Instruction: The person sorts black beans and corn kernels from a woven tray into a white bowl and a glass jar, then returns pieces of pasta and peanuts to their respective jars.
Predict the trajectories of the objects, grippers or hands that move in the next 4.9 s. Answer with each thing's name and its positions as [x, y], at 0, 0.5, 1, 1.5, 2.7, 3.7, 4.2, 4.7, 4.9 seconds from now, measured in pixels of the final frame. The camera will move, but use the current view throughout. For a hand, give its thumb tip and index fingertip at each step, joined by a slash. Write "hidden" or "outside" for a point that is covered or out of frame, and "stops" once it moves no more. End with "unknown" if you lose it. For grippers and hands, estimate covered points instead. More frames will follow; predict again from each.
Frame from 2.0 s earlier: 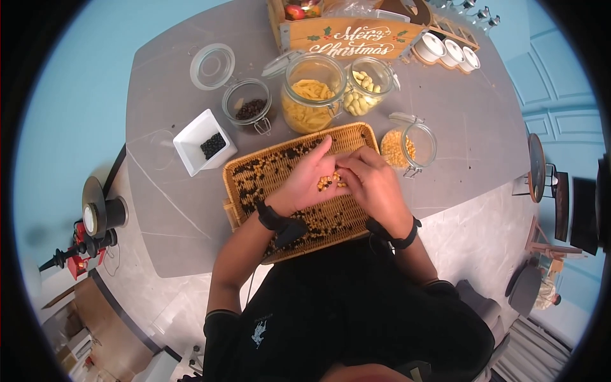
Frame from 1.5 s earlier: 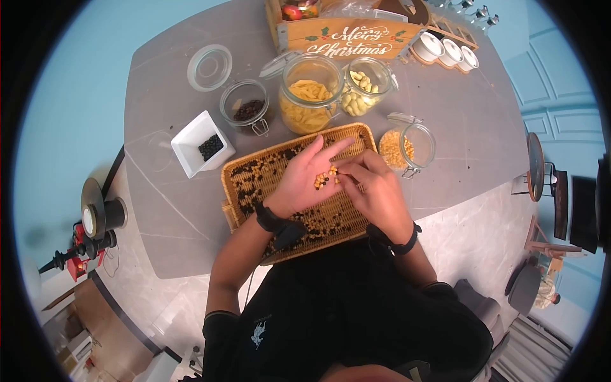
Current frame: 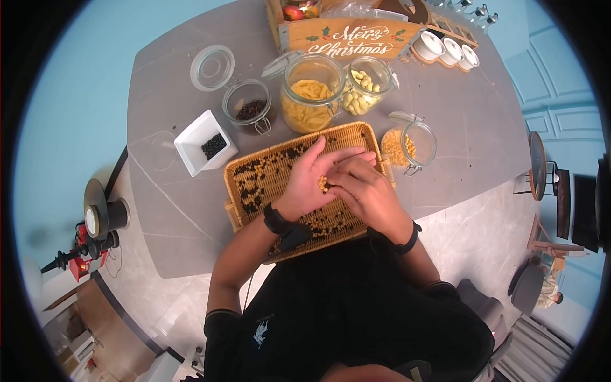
handful of corn kernels and black beans: [324, 184] [322, 191] [325, 182] hidden [320, 166] hidden hidden hidden hidden
left hand: [320, 135]/[367, 149] [323, 139]/[369, 154] [318, 135]/[368, 149] [314, 135]/[362, 148] [308, 131]/[343, 136] [278, 133]/[348, 145] [264, 117]/[319, 124] [327, 140]/[356, 155] [332, 148]/[359, 158]
right hand: [337, 191]/[335, 179] [336, 196]/[333, 188] [341, 192]/[338, 183] [326, 190]/[326, 181] [340, 155]/[335, 147] [322, 208]/[320, 177] [310, 227]/[303, 223] [339, 189]/[330, 173] [348, 189]/[340, 164]

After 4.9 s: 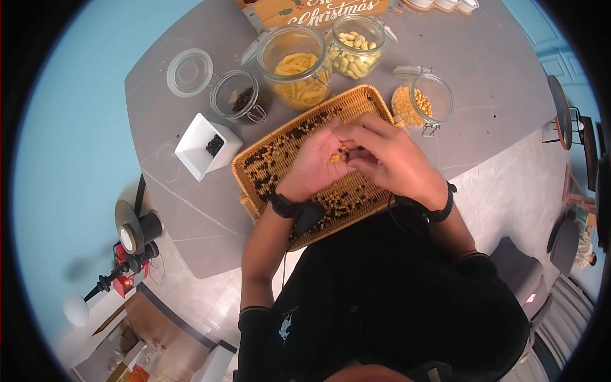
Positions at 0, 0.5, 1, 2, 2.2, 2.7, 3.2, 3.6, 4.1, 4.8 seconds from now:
handful of corn kernels and black beans: [337, 157] [339, 152] [339, 152] [339, 160] [337, 160] [330, 147] [324, 137] [346, 131] hidden hidden
left hand: [331, 120]/[364, 126] [327, 110]/[368, 118] [326, 111]/[369, 116] [327, 113]/[376, 117] [330, 113]/[377, 118] [328, 120]/[349, 117] [320, 118]/[330, 112] [333, 108]/[357, 109] [414, 60]/[428, 81] [315, 105]/[350, 123]
right hand: [357, 162]/[340, 137] [362, 156]/[356, 142] [358, 162]/[360, 149] [348, 158]/[349, 147] [343, 158]/[342, 145] [228, 158]/[224, 152] [329, 141]/[322, 130] [394, 169]/[393, 157] [396, 183]/[395, 169] [355, 204]/[347, 185]

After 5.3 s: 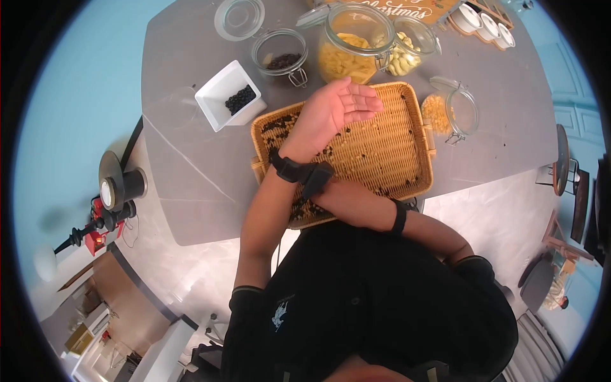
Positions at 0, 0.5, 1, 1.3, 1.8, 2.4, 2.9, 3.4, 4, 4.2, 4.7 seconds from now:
handful of corn kernels and black beans: hidden hidden [361, 133] [362, 134] [360, 138] [361, 142] [362, 145] [359, 139] [357, 133] [357, 132] [353, 119]
left hand: [345, 78]/[373, 94] [359, 88]/[387, 103] [363, 90]/[396, 111] [364, 88]/[400, 110] [365, 89]/[402, 115] [369, 96]/[404, 123] [367, 92]/[408, 123] [359, 84]/[400, 113] [349, 80]/[394, 101] [349, 81]/[394, 100] [365, 93]/[375, 79]
right hand: [329, 204]/[318, 197] [383, 150]/[373, 134] [389, 143]/[381, 121] [384, 139]/[379, 125] [375, 140]/[375, 127] [377, 144]/[374, 131] [378, 152]/[373, 140] [382, 152]/[380, 142] [362, 138]/[364, 128] [380, 132]/[381, 127] [378, 168]/[381, 155]

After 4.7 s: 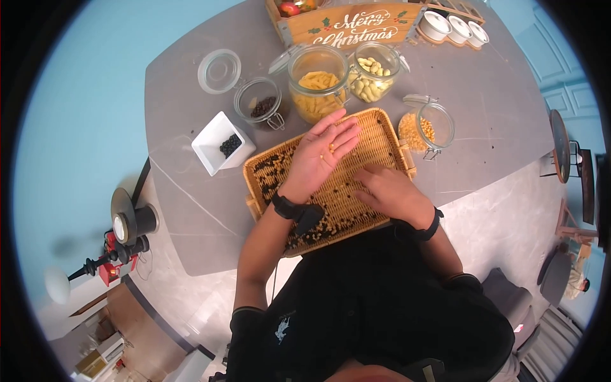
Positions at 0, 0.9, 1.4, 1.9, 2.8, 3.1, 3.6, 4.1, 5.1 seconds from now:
handful of corn kernels and black beans: [327, 153] [408, 127] [437, 116] hidden hidden hidden hidden hidden hidden
left hand: [333, 128]/[343, 112] [410, 91]/[429, 90] [435, 75]/[448, 82] [438, 65]/[458, 86] [323, 105]/[364, 120] [308, 101]/[360, 119] [305, 99]/[351, 112] [259, 109]/[334, 122] [274, 107]/[334, 110]
right hand: [357, 194]/[359, 182] [371, 208]/[374, 194] [384, 211]/[384, 194] [378, 209]/[382, 195] [342, 221]/[338, 190] [312, 236]/[299, 222] [364, 203]/[353, 201] [309, 199]/[301, 169] [402, 142]/[414, 139]

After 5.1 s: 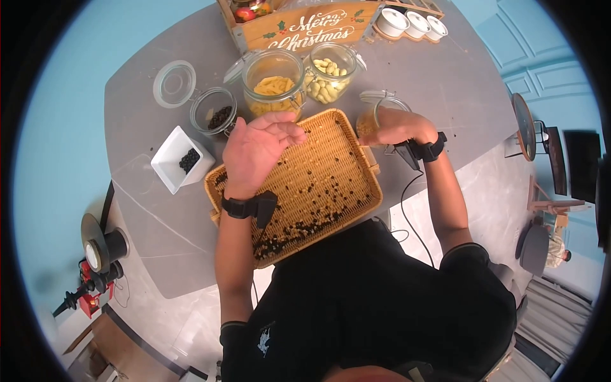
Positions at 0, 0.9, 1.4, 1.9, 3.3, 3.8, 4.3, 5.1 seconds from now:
left hand: [230, 117]/[290, 115] [253, 114]/[300, 109] [260, 119]/[302, 111] [263, 118]/[305, 111] [265, 117]/[304, 114] [263, 116]/[301, 115] [268, 116]/[301, 115] [268, 117]/[301, 115]
right hand: [362, 140]/[374, 136] [359, 109]/[390, 136] [361, 107]/[389, 132] [361, 109]/[388, 131] [357, 116]/[364, 131] [306, 157]/[327, 157] [307, 146]/[320, 162] [334, 122]/[320, 159]

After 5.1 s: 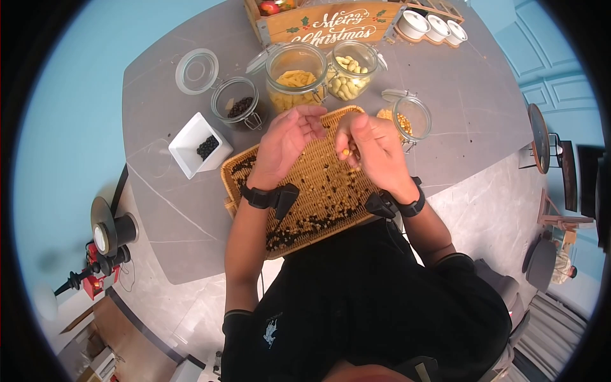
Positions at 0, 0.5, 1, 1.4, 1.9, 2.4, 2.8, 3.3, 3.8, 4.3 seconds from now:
handful of peanuts in shells: hidden hidden hidden hidden hidden hidden hidden [346, 58] [358, 48] [340, 162]
left hand: [290, 108]/[322, 109] [280, 106]/[317, 109] [273, 102]/[311, 111] [266, 102]/[303, 116] [269, 102]/[302, 118] [273, 103]/[306, 120] [276, 103]/[309, 118] [282, 105]/[312, 115] [280, 105]/[310, 115] [275, 104]/[304, 116]
right hand: [356, 115]/[339, 152] [373, 109]/[329, 128] [366, 115]/[335, 118] [379, 98]/[361, 73] [348, 89]/[344, 58] [337, 93]/[345, 79] [330, 91]/[343, 70] [330, 78]/[356, 64] [334, 57]/[352, 53] [337, 118]/[350, 113]

